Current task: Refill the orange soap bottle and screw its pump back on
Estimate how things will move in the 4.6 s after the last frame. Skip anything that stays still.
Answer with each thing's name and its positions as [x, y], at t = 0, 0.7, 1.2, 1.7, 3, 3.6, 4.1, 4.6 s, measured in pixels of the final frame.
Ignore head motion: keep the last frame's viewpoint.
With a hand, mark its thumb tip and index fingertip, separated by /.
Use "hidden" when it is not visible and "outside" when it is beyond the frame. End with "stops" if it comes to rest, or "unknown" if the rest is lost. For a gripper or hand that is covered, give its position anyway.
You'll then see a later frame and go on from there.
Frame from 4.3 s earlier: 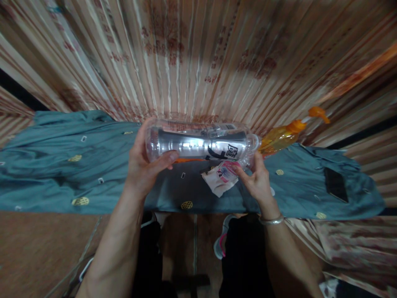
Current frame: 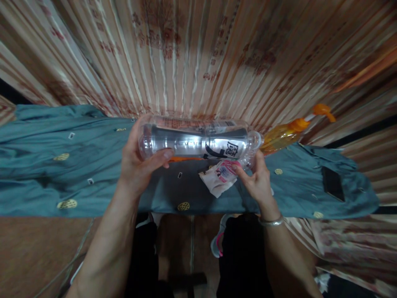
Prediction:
left hand: [169, 151]/[156, 118] [170, 150]/[152, 110] [170, 150]/[153, 109] [170, 151]/[153, 110] [174, 158]/[153, 109] [167, 155]/[150, 110] unknown

